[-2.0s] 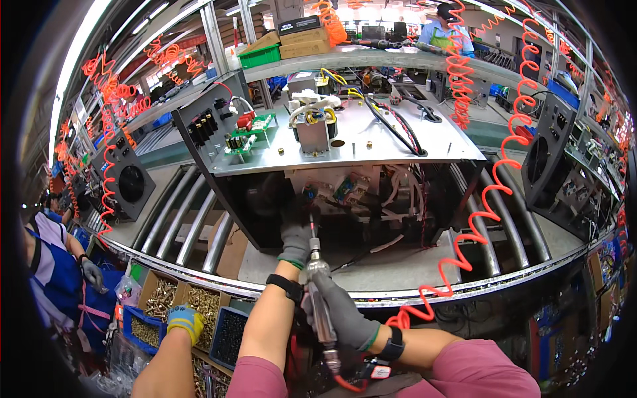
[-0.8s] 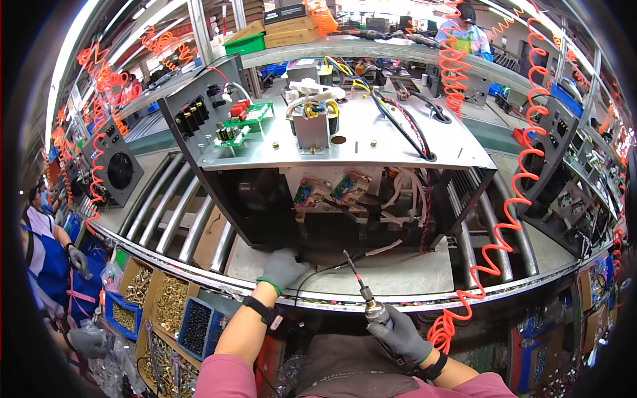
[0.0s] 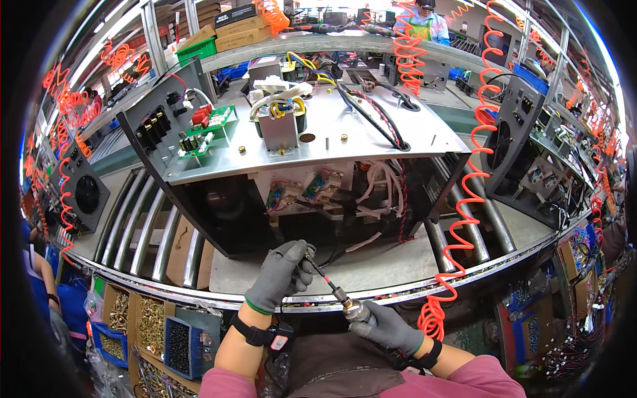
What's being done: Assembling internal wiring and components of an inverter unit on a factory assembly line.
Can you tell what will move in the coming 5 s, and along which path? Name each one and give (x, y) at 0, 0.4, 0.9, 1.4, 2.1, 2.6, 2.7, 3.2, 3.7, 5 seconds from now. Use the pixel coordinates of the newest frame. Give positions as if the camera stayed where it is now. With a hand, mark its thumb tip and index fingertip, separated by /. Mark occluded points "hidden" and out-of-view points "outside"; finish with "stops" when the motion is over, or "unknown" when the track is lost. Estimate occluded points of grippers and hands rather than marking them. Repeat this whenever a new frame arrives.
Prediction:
silver straight pneumatic screwdriver: (366, 320) (369, 321) (395, 321) (398, 317) (374, 313) (384, 300) (374, 294) (371, 283) (366, 286) (348, 312)
red coiled air hose: (475, 179) (479, 181) (484, 177) (486, 159) (484, 127) (482, 160) (474, 141) hidden hidden (466, 121)
small brass screw: (309, 252) (315, 246) (374, 226) (385, 221) (335, 224) (342, 203) (343, 198) (339, 201) (332, 207) hidden
black cable with white sleeve: (363, 243) (363, 243) (364, 245) (332, 207) (307, 232) (314, 223) (315, 222) (319, 216) (318, 217) (327, 232)
left hand: (303, 243)/(312, 255) (311, 245)/(322, 243) (351, 264)/(336, 258) (311, 199)/(308, 194) (308, 258)/(303, 242) (296, 221)/(297, 209) (298, 219)/(304, 205) (309, 192)/(318, 196) (302, 197)/(311, 201) (296, 215)/(305, 211)
right hand: (351, 329)/(351, 315) (354, 329)/(355, 314) (382, 321)/(382, 304) (392, 311)/(389, 306) (365, 314)/(364, 306) (375, 295)/(372, 301) (376, 287)/(374, 296) (373, 283)/(370, 298) (370, 285)/(367, 304) (337, 288)/(333, 301)

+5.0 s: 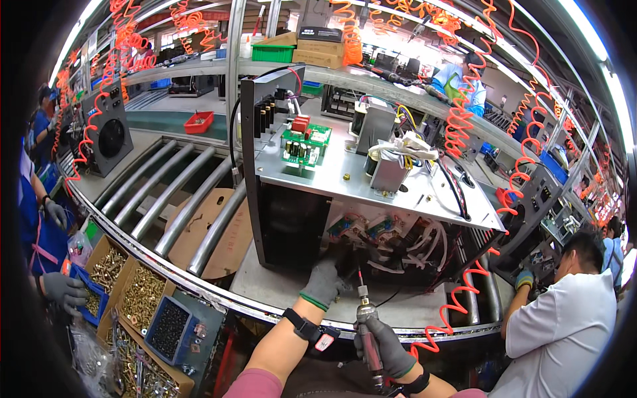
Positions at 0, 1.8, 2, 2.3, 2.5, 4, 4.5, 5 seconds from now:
silver straight pneumatic screwdriver: (370, 341) (368, 337) (368, 334) (369, 330) (369, 330) (337, 328) (331, 328) (329, 328)
red coiled air hose: (508, 204) (499, 211) (504, 208) (507, 208) (505, 211) (495, 209) (501, 207) (507, 232)
left hand: (344, 244)/(351, 243) (354, 258)/(352, 249) (353, 250)/(345, 243) (346, 249)/(339, 244) (343, 245)/(338, 240) (337, 253)/(337, 244) (334, 282)/(333, 269) (330, 278)/(327, 259)
right hand: (368, 319)/(357, 329) (369, 309)/(349, 326) (369, 301)/(347, 319) (366, 298)/(350, 317) (364, 298)/(348, 316) (333, 302)/(319, 312) (324, 301)/(313, 309) (321, 297)/(309, 310)

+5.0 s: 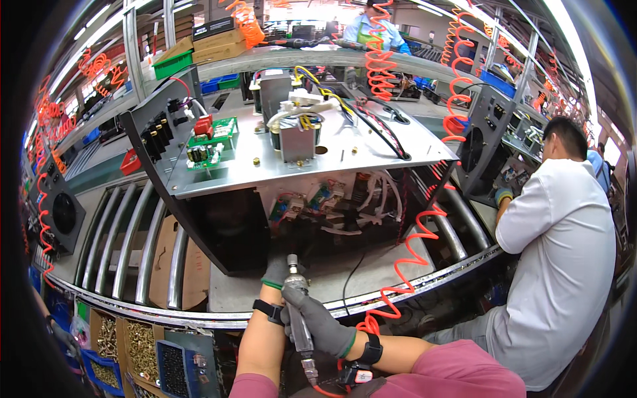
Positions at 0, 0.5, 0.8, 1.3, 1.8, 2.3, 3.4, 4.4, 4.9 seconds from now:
silver straight pneumatic screwdriver: (300, 320) (378, 356) (386, 348) stops
red coiled air hose: (448, 164) (473, 169) (459, 128) stops
left hand: (302, 261)/(292, 244) (317, 238)/(328, 240) (343, 236)/(347, 237) (347, 229)/(342, 221) (364, 235)/(351, 225) (319, 226)/(308, 219) (317, 219)/(321, 213) stops
right hand: (287, 289)/(283, 305) (371, 368)/(368, 352) (378, 314)/(376, 302) (368, 221)/(368, 205) (381, 224)/(377, 208) (385, 218)/(377, 209) (365, 215)/(373, 194) (328, 225)/(326, 212) (327, 223)/(327, 212)

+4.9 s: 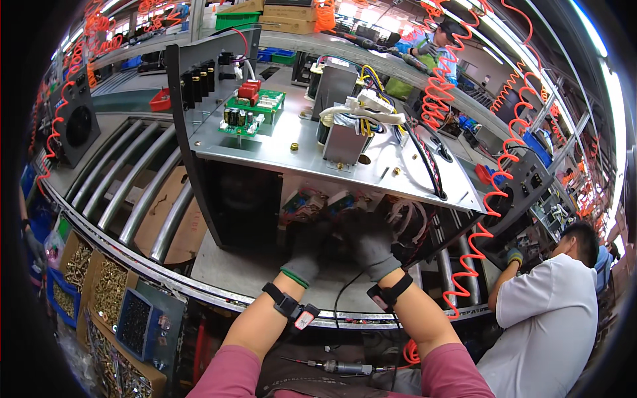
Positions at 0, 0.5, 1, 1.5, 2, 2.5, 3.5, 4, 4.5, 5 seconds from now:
silver straight pneumatic screwdriver: (348, 368) (348, 368) (342, 369) (343, 369) (347, 368) (436, 331) (400, 311) (383, 297) (367, 284) (384, 306)
red coiled air hose: (498, 184) (498, 184) (495, 221) (500, 221) (500, 217) (514, 223) (481, 253) (487, 233) (492, 213) (495, 194)
left hand: (330, 225)/(334, 222) (323, 239)/(325, 227) (299, 280)/(291, 272) (337, 267)/(340, 269) (367, 257)/(339, 248) (325, 299)/(319, 291) (275, 272)/(274, 261) (147, 307)/(151, 301) unknown
right hand: (339, 232)/(343, 221) (356, 275)/(360, 266) (347, 376)/(348, 361) (333, 376)/(337, 359) (339, 375)/(339, 359) (417, 325)/(419, 311) (401, 310)/(394, 295) (381, 294)/(369, 271) (375, 289)/(366, 270) (375, 311)/(371, 292)

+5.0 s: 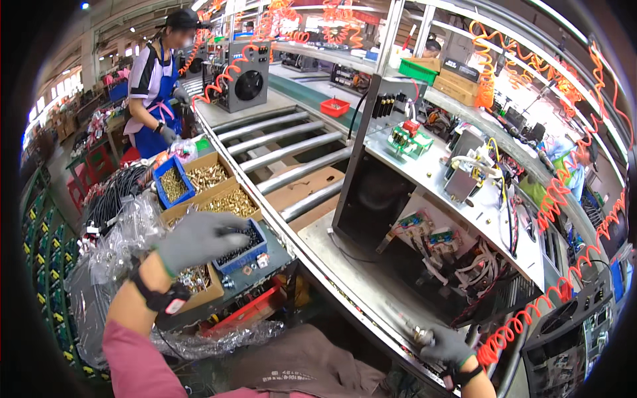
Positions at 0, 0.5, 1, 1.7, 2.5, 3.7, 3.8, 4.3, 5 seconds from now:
silver straight pneumatic screwdriver: (436, 343) outside outside hidden hidden outside stops
black right-angle pneumatic wrench: hidden hidden (515, 129) (515, 129) (528, 147) (389, 368) (372, 359) (413, 343) (418, 342)
orange coiled air hose: (485, 75) (485, 75) (485, 75) (485, 75) (485, 75) (382, 171) (398, 200) (379, 196) (375, 204)
red coiled air hose: (562, 289) (574, 310) (567, 305) stops
left hand: (235, 241)/(235, 226) (401, 227)/(426, 208) (412, 177)/(424, 176) (410, 196)/(404, 191) (417, 228)/(426, 214) (408, 371)/(399, 366) (395, 358)/(384, 347) (433, 334)/(419, 323) (436, 336)/(426, 330)
right hand: (422, 352)/(428, 338) outside/(382, 390) outside (561, 242)/(562, 233) (526, 163)/(528, 166) (461, 365)/(474, 350) (471, 352)/(487, 337) (459, 320)/(477, 310) (448, 319)/(462, 315)

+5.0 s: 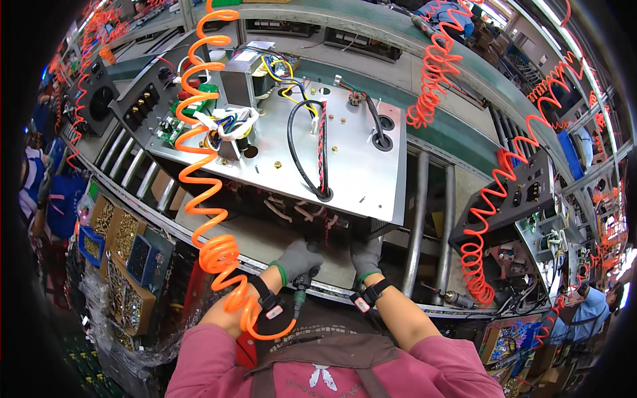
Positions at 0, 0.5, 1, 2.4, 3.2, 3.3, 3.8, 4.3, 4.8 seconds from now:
black right-angle pneumatic wrench: (304, 274) (304, 273) (292, 272) (189, 258) (181, 252) (181, 252) (181, 252) (181, 252) hidden
open inverter chassis: (276, 174) (276, 174) (276, 174) (276, 174) (276, 174) (276, 174) (275, 166) (229, 158) (171, 132)
flat grey conveyor pallet: (274, 244) (274, 244) (274, 244) (274, 244) (274, 244) (274, 244) (274, 244) (245, 238) (210, 214)
orange coiled air hose: (199, 174) (204, 167) (206, 161) (185, 134) (183, 139) (183, 139) (184, 117) (97, 162) (156, 145)
left hand: (321, 261)/(313, 257) (321, 258)/(314, 256) (312, 252)/(303, 248) (199, 266)/(196, 262) (154, 243)/(150, 236) (147, 239)/(142, 234) (174, 189)/(157, 169) (112, 202)/(109, 190) (131, 220)/(132, 198)
right hand: (343, 232)/(361, 220) (348, 228)/(361, 218) (348, 234)/(365, 218) (353, 242)/(352, 237) (360, 250)/(364, 247) (363, 253)/(367, 248) (408, 184)/(410, 165) (341, 170)/(340, 152) (208, 141)/(223, 120)

